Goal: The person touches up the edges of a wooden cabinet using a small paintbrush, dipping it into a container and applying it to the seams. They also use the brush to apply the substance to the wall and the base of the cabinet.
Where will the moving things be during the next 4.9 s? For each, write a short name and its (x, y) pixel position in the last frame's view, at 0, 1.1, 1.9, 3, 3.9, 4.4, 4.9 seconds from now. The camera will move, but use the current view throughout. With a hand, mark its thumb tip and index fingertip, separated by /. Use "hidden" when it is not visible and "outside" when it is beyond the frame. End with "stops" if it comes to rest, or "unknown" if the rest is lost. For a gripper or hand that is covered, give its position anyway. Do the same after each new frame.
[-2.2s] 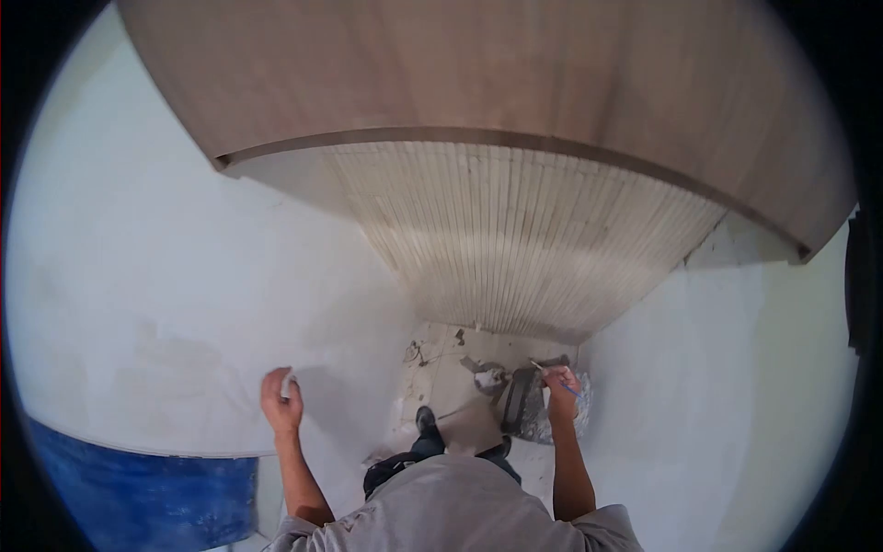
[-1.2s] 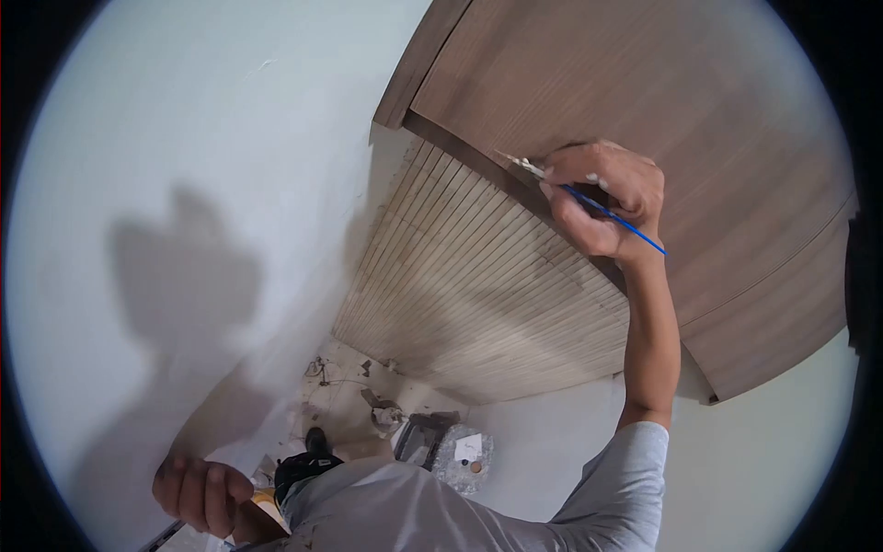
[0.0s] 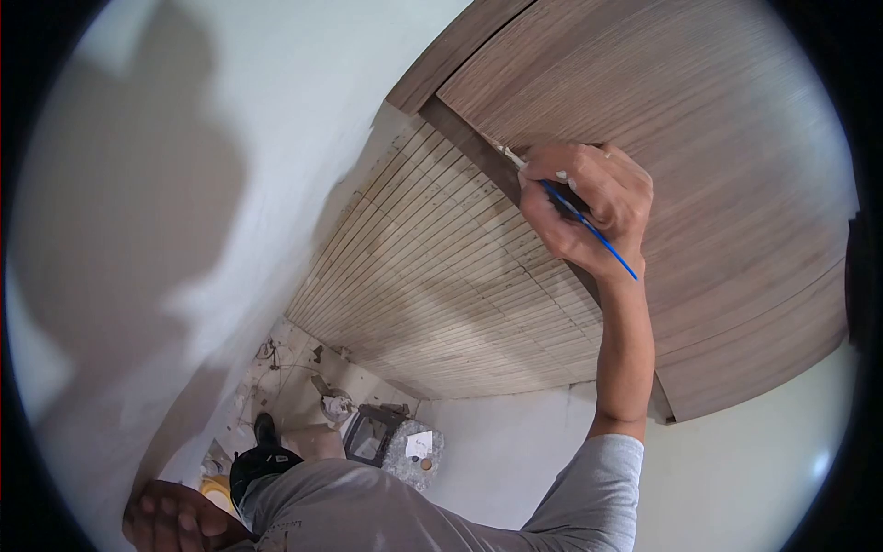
small blue paintbrush: (559, 200) (561, 202) (557, 200) (556, 200) (559, 205) (564, 212) (569, 216)
left hand: (182, 513)/(169, 511) (177, 509)/(165, 506) (175, 505)/(166, 504) (173, 505)/(167, 499) (171, 504)/(166, 506) (168, 502)/(162, 505) (177, 510)/(164, 504)

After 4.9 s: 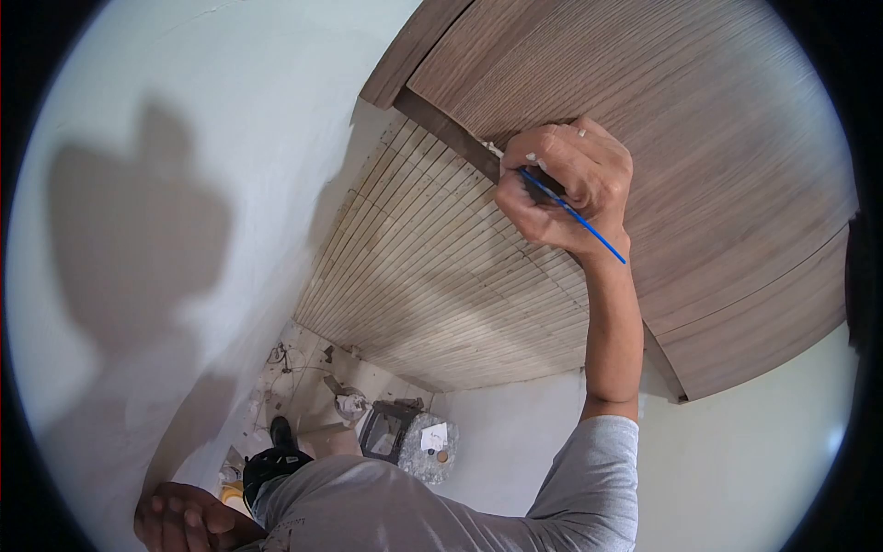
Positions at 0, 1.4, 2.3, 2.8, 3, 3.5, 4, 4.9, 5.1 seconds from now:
small blue paintbrush: (549, 193) (540, 219) (533, 209) (532, 209) (532, 210) (540, 217) (529, 206) (534, 211) (537, 215)
right hand: (523, 166)/(521, 173) (526, 202)/(523, 202) (513, 184)/(510, 188) (513, 185)/(510, 186) (514, 189)/(513, 188) (519, 195)/(519, 195) (510, 183)/(507, 184) (519, 188)/(515, 189) (521, 191)/(517, 191)

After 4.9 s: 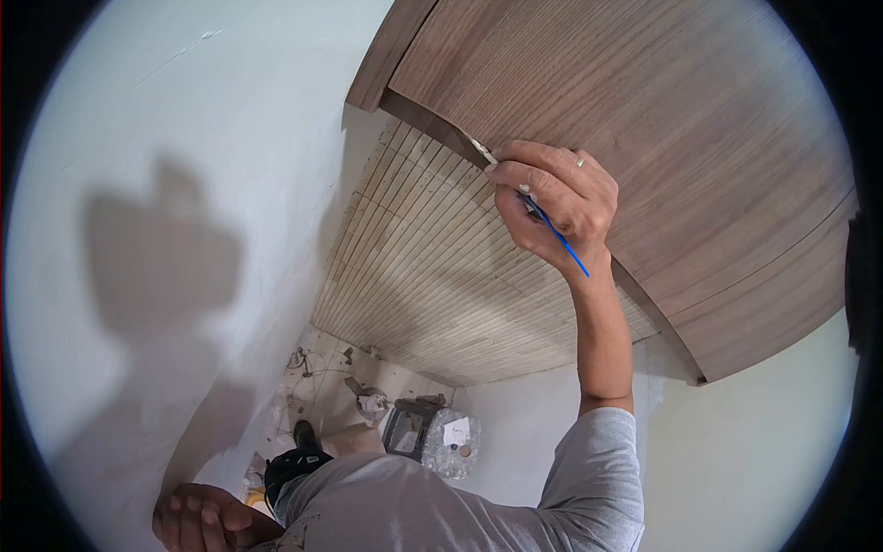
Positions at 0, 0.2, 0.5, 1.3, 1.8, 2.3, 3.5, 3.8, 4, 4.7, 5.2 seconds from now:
small blue paintbrush: (526, 197) (528, 200) (535, 206) (524, 198) (527, 199) (527, 201) (541, 210) (530, 205) (533, 206) (581, 234) (497, 403)
left hand: (199, 512)/(189, 508) (209, 510)/(195, 510) (211, 514)/(194, 510) (209, 510)/(196, 509) (212, 511)/(197, 510) (210, 517)/(197, 510) (211, 514)/(196, 511) (216, 517)/(197, 511) (217, 517)/(198, 514) (211, 512)/(201, 507) (196, 480)/(194, 475)
right hand: (510, 176)/(503, 176) (512, 179)/(505, 178) (517, 187)/(515, 186) (508, 176)/(503, 176) (512, 180)/(507, 180) (512, 178)/(507, 182) (521, 190)/(519, 190) (516, 184)/(512, 186) (518, 185)/(514, 187) (556, 223)/(557, 227) (477, 399)/(478, 397)

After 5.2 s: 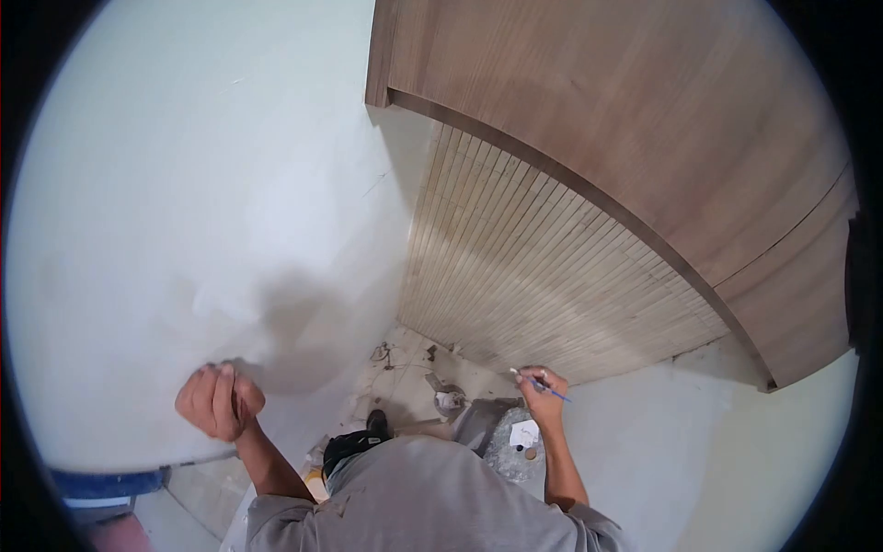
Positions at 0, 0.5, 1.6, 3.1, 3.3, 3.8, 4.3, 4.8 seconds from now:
small blue paintbrush: (539, 385) (540, 441) (548, 486) (537, 467) (539, 469) (552, 459) (644, 417) (691, 379)
left hand: (223, 375)/(222, 367) (225, 367)/(230, 365) (254, 324)/(222, 303) (337, 358)/(282, 324) (332, 353)/(300, 316) (258, 330)/(241, 308) (248, 333)/(236, 311) (243, 341)/(237, 328)
right hand: (519, 379)/(521, 377) (531, 437)/(531, 436) (545, 480)/(544, 479) (536, 464)/(537, 462) (539, 466)/(540, 465) (559, 456)/(554, 451) (641, 409)/(640, 406) (680, 370)/(688, 367)

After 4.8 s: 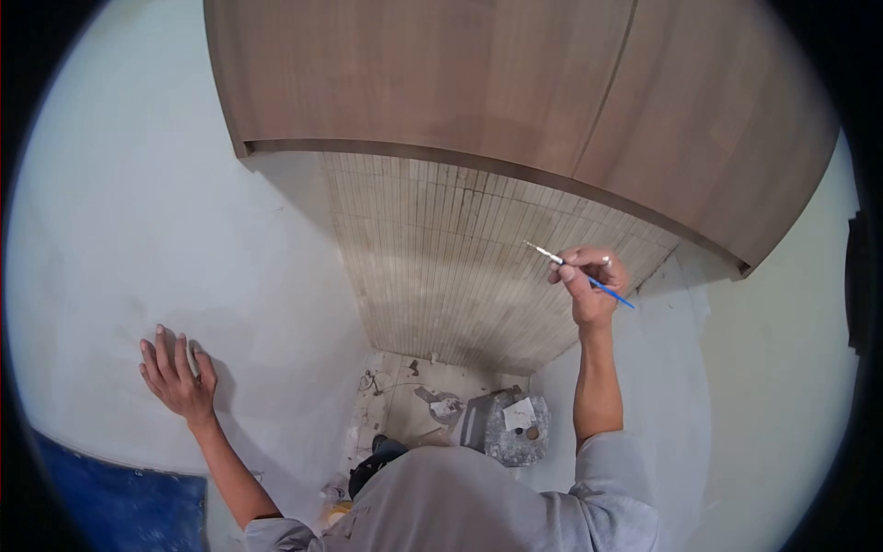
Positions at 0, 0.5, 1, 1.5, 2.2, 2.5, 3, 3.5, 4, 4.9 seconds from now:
small blue paintbrush: (581, 275) (422, 199) (348, 213) (329, 199) (363, 223) (337, 199) (295, 135) (292, 140) (293, 141) (279, 197)
left hand: (187, 346)/(179, 334) (185, 352)/(184, 346) (191, 364)/(190, 363) (197, 377)/(193, 373) (191, 368)/(193, 366) (192, 367)/(192, 364) (197, 371)/(194, 367) (196, 376)/(191, 366) stops
right hand: (561, 269)/(571, 263) (413, 201)/(407, 192) (337, 210)/(327, 209) (329, 197)/(313, 197) (357, 220)/(345, 219) (333, 197)/(321, 197) (290, 138)/(283, 137) (287, 141)/(279, 142) (286, 141)/(279, 144) (275, 186)/(261, 190)

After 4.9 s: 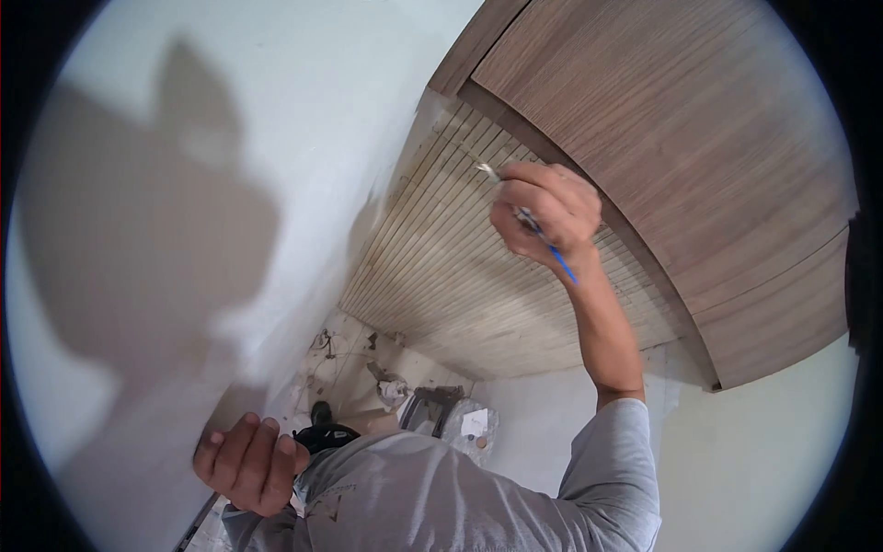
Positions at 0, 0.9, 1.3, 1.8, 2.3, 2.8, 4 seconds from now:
small blue paintbrush: (526, 218) (601, 355) (646, 424) (627, 425) (578, 411) (529, 418) (518, 426)
left hand: (282, 443)/(281, 434) (264, 435)/(266, 428) (266, 415)/(265, 417) (280, 399)/(280, 397) (306, 370)/(305, 356) (328, 383)/(334, 370) (367, 345)/(378, 323)
right hand: (506, 188)/(508, 192) (589, 337)/(600, 336) (644, 409)/(649, 410) (628, 414)/(629, 410) (578, 405)/(580, 402) (526, 411)/(529, 408) (517, 423)/(518, 418)

